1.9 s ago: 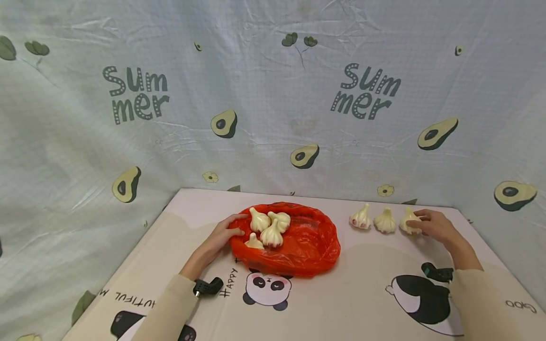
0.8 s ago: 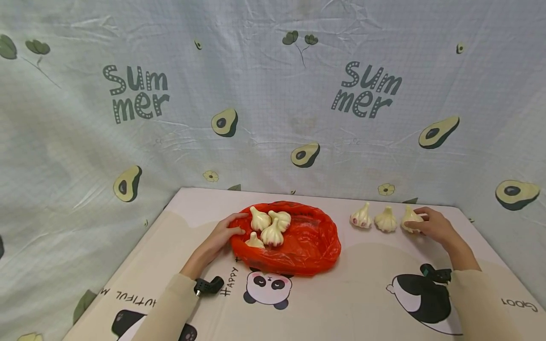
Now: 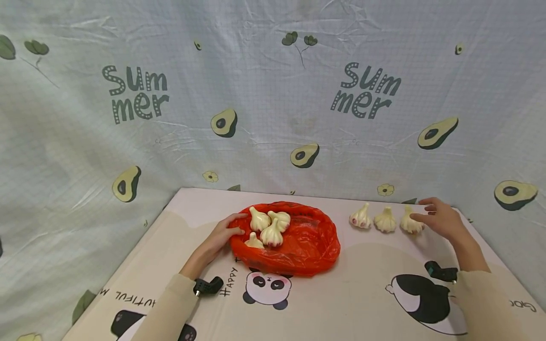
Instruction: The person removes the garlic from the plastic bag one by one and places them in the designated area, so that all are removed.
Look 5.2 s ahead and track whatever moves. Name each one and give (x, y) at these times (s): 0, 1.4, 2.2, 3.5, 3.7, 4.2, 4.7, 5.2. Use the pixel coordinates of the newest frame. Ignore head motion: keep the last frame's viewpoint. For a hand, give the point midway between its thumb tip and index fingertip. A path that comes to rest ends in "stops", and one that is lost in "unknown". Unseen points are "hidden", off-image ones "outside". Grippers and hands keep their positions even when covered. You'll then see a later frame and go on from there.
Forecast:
white garlic bulb: (282, 221) (282, 221) (282, 221) (286, 225) (287, 226) (288, 226) (290, 222) (295, 216)
right hand: (413, 209) (326, 183) (284, 205) (276, 222) (277, 224) (279, 227) (281, 221) (287, 215)

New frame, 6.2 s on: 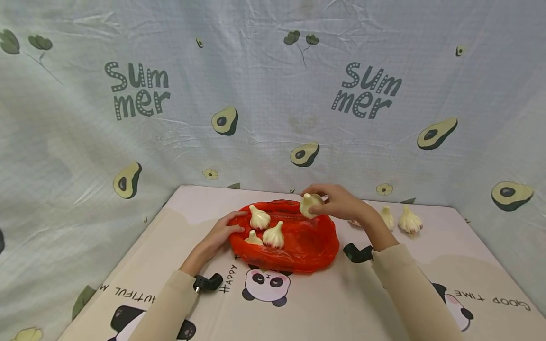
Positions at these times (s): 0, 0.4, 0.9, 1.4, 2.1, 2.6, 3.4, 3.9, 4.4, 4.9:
white garlic bulb: (311, 206) (323, 200) (343, 199) (366, 199) (391, 202) (410, 206) (434, 208) (440, 219) (440, 226) (439, 227)
right hand: (301, 205) (314, 199) (335, 197) (356, 197) (383, 199) (402, 202) (427, 203) (437, 212) (438, 219) (441, 221)

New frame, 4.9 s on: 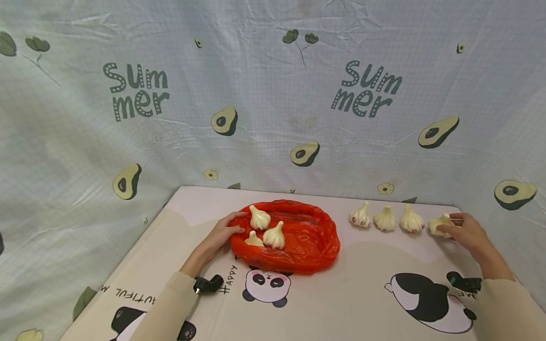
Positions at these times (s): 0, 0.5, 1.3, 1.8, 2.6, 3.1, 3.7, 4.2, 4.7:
right hand: (444, 221) (441, 222) (440, 223) (444, 221) (434, 198) (410, 192) (378, 187) (349, 187) (322, 194)

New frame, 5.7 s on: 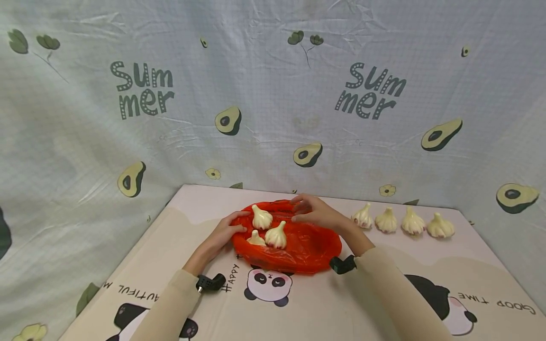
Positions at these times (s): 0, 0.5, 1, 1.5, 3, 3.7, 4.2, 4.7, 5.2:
white garlic bulb: (276, 237) (276, 237) (275, 237) (276, 236) (293, 222) (319, 223) (340, 227) (360, 231) (374, 233)
right hand: (287, 212) (279, 219) (273, 231) (271, 234) (286, 220) (313, 220) (335, 223) (356, 227) (370, 230)

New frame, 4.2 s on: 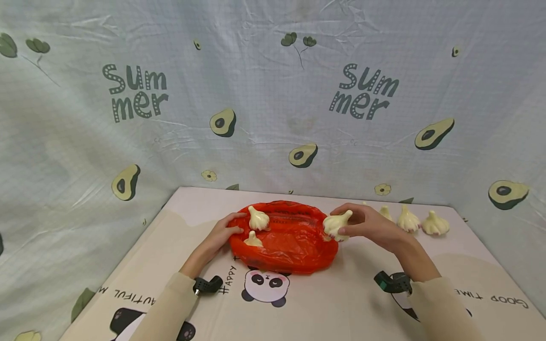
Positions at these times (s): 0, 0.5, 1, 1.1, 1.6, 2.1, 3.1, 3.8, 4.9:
white garlic bulb: (336, 226) (356, 231) (370, 232) (371, 231) (367, 233) (365, 238) (358, 245) stops
right hand: (331, 223) (351, 227) (365, 229) (366, 229) (362, 231) (358, 235) (355, 239) (356, 238) (359, 237)

